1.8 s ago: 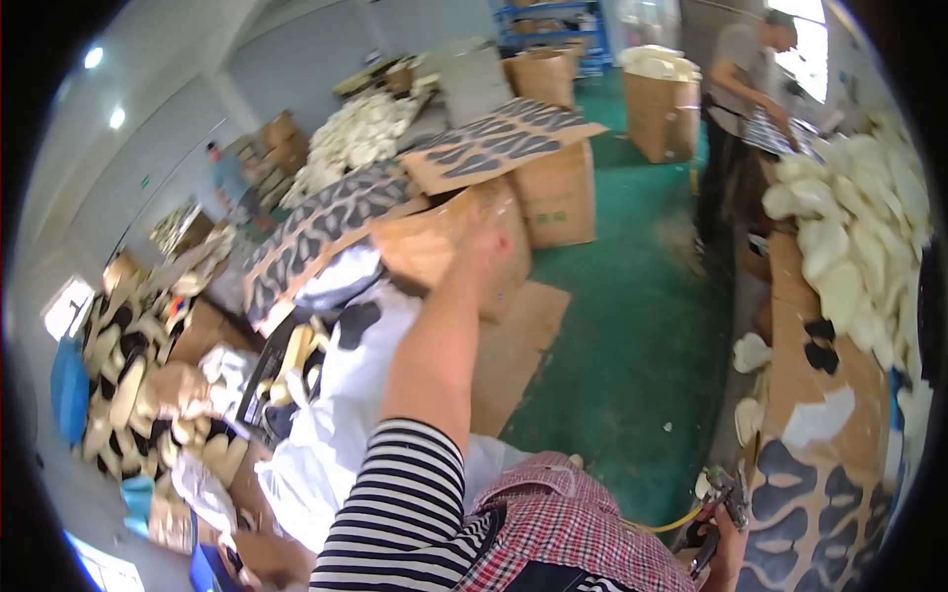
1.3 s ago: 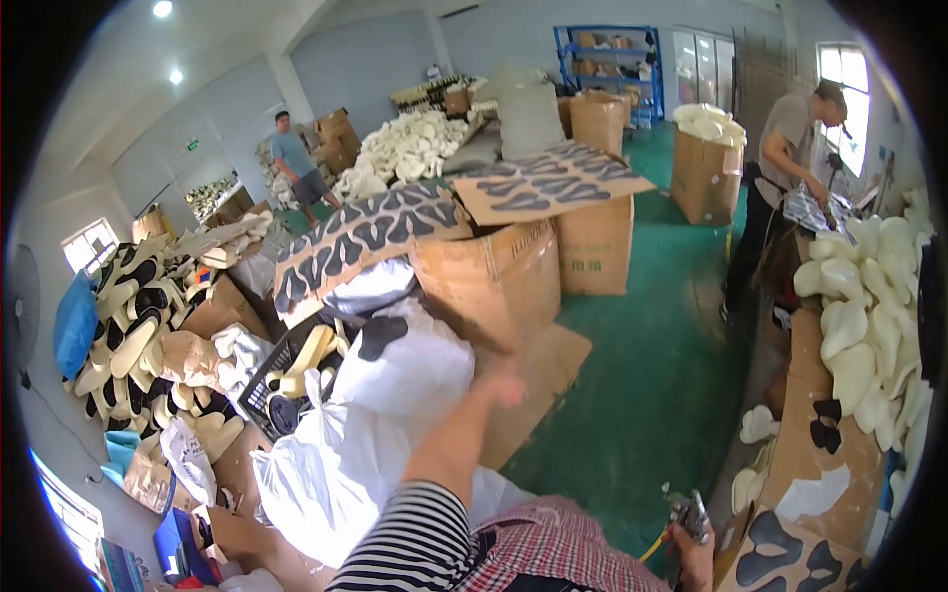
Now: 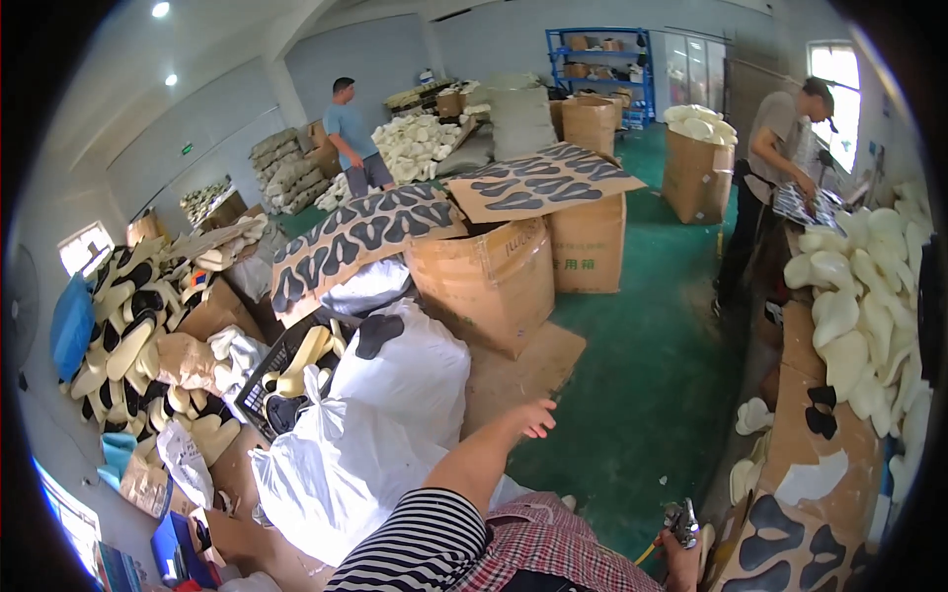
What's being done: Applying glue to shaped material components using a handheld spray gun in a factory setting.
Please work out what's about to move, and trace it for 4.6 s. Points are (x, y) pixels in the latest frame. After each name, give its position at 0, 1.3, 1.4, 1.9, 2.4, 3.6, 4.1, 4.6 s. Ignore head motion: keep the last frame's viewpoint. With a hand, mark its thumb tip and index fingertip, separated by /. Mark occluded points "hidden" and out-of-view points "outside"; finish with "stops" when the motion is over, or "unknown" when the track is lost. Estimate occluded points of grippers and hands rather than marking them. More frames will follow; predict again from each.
cardboard sheet with rows of black saddle covers: (792, 548) (792, 548) (792, 548) (792, 548) hidden hidden hidden (546, 553)
metal glue spray gun: (681, 522) outside outside outside outside hidden outside outside
left hand: (551, 424)/(552, 405) (831, 494)/(854, 404) (851, 468)/(861, 371) (705, 521)/(703, 520) (734, 558)/(745, 557) (807, 555)/(821, 549) (817, 520)/(842, 502) (452, 496)/(446, 465)
right hand: (664, 530)/(678, 510) outside outside outside outside unknown

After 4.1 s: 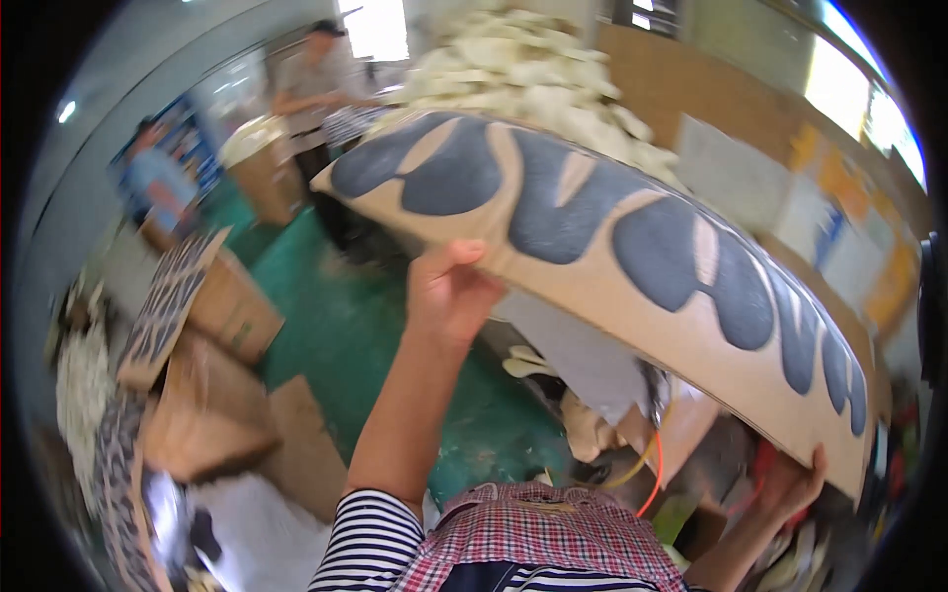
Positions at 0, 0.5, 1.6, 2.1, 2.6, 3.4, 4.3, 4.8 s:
cardboard sheet with rows of black saddle covers: (637, 222) (179, 324) hidden hidden outside outside stops
left hand: (469, 248)/(479, 219) (195, 491)/(173, 476) unknown
right hand: (823, 446)/(824, 417) (670, 173)/(661, 152) unknown

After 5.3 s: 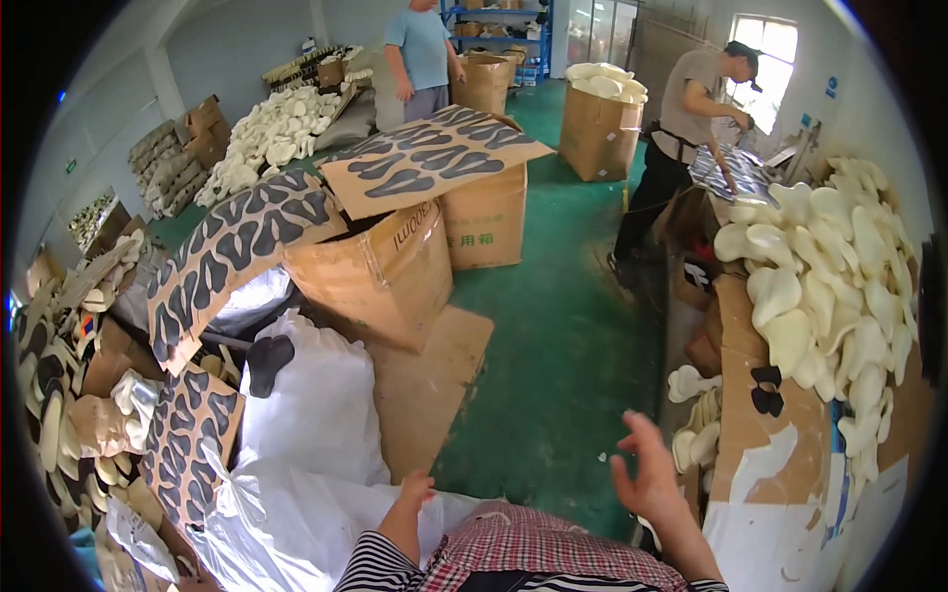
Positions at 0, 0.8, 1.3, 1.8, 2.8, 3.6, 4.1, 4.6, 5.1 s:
black saddle cover piece: (766, 389) (766, 389) (754, 408) (666, 311) (550, 537) outside outside outside outside
left hand: (431, 481)/(427, 469) (478, 307)/(479, 308) (624, 299)/(621, 297) (660, 321)/(662, 292) (553, 529)/(555, 535) outside outside outside outside
right hand: (617, 461)/(634, 416) (694, 339)/(701, 330) (762, 419)/(767, 420) (662, 316)/(653, 317) (500, 535)/(483, 558) outside outside outside outside

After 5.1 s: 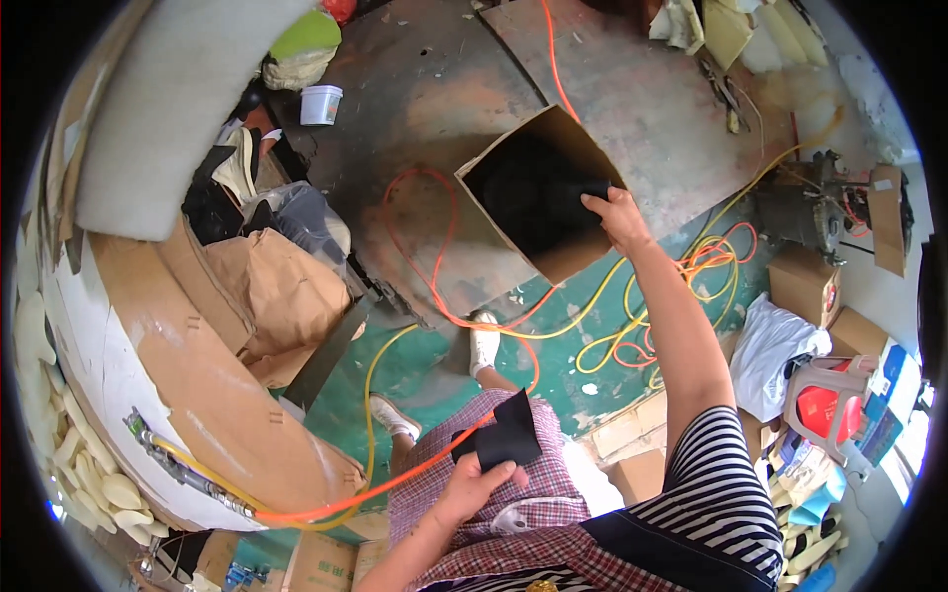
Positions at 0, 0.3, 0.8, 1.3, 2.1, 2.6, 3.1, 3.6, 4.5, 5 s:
metal glue spray gun: (163, 451) (163, 451) (163, 451) (163, 451) (163, 451) (163, 451) (192, 423) (135, 497) hidden hidden
black saddle cover piece: (501, 435) (514, 366) (480, 419) (484, 435) (206, 549) (128, 473) stops
black saddle cover piece: (590, 200) (600, 220) (528, 408) (530, 423) (162, 503) (150, 479) stops
black saddle cover piece: hidden hidden hidden hidden (143, 562) (129, 526) (100, 517) (111, 485) (78, 342) (91, 349)
left hand: (513, 466)/(523, 459) (511, 372)/(532, 360) (504, 443)/(504, 420) (513, 474)/(512, 442) (181, 590)/(165, 567) (120, 510)/(125, 505) (102, 508)/(106, 503) (91, 444)/(93, 429) (117, 345)/(96, 321) (113, 340)/(104, 323)
right hand: (581, 197)/(576, 191) (615, 256)/(609, 242) (561, 211)/(565, 195) (557, 208)/(558, 200) (137, 543)/(113, 524) (186, 439)/(158, 417) (262, 442)/(220, 415) (197, 517)/(189, 515) unknown

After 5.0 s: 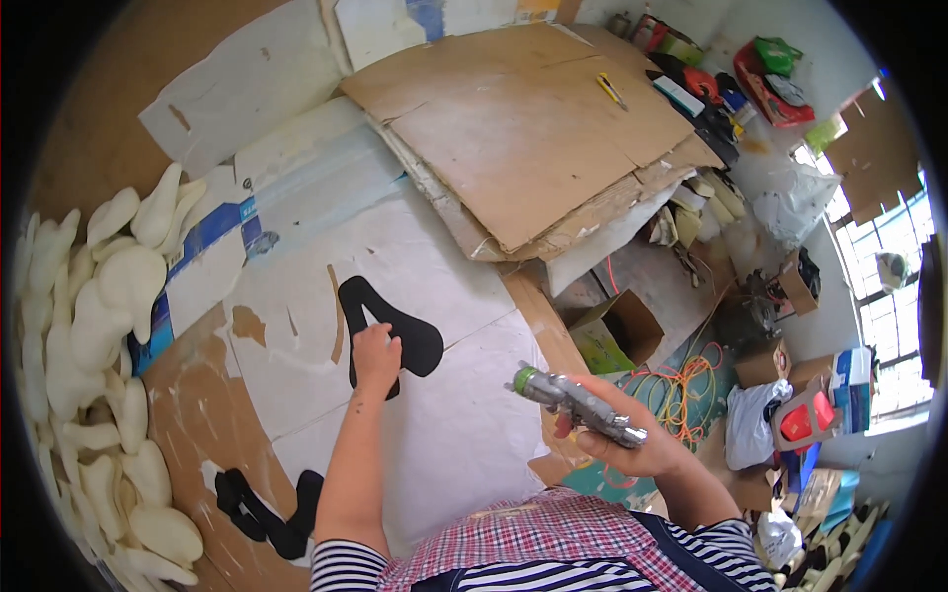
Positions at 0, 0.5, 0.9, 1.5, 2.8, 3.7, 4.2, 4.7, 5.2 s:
metal glue spray gun: (578, 403) (563, 423) (537, 433) (394, 528) (312, 556) (188, 554) (186, 538) (205, 516) (184, 525)
black saddle cover piece: (234, 503) (234, 503) (234, 503) (283, 413) (233, 418) (223, 389) (216, 390) (246, 381) (220, 392)
black saddle cover piece: (267, 518) (267, 518) (267, 518) (330, 446) (368, 419) stops
left hand: (397, 342)/(389, 326) (431, 376)/(412, 338) (295, 439)/(265, 439) (321, 422)/(313, 416) (212, 406)/(214, 392) (238, 426)/(237, 420) (235, 432)/(224, 426) (202, 377)/(201, 373) (237, 434)/(224, 416)
right hand: (576, 442)/(564, 379) (591, 450)/(572, 382) (559, 441)/(535, 393) (430, 539)/(424, 479) (354, 570)/(344, 513) (234, 566)/(215, 522) (234, 553)/(212, 512) (246, 545)/(244, 497) (232, 549)/(214, 504)

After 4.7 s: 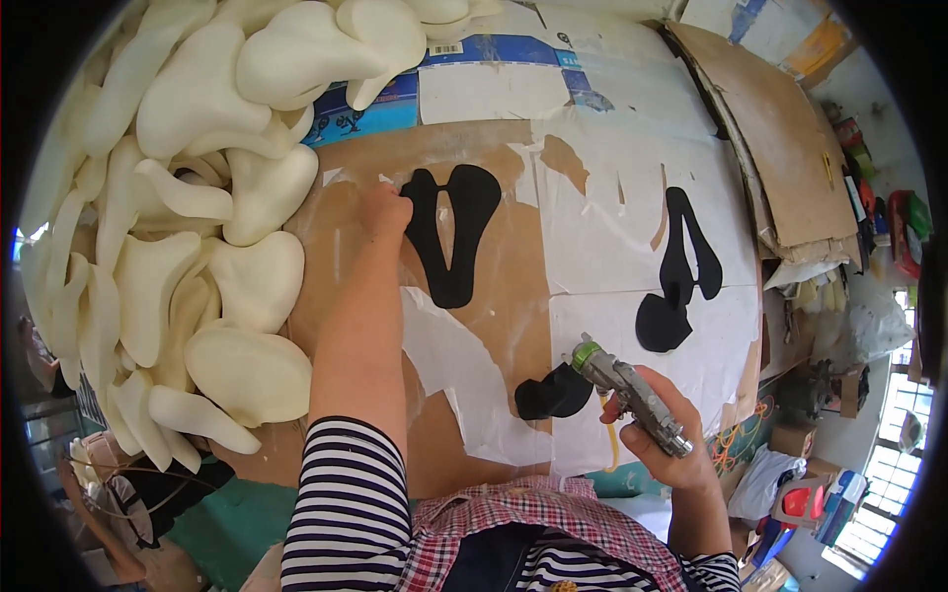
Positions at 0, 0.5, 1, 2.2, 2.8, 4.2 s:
metal glue spray gun: (630, 389) (633, 400) (673, 413) (724, 414) (703, 413) (732, 401)
left hand: (398, 201)/(395, 197) (451, 284)/(448, 256) (462, 295)/(459, 265) (461, 295)/(460, 266) (473, 319)/(471, 291) (476, 341)/(477, 320)
right hand: (622, 435)/(628, 367) (628, 442)/(633, 371) (651, 455)/(669, 389) (704, 456)/(715, 386) (687, 456)/(695, 387) (712, 441)/(720, 376)

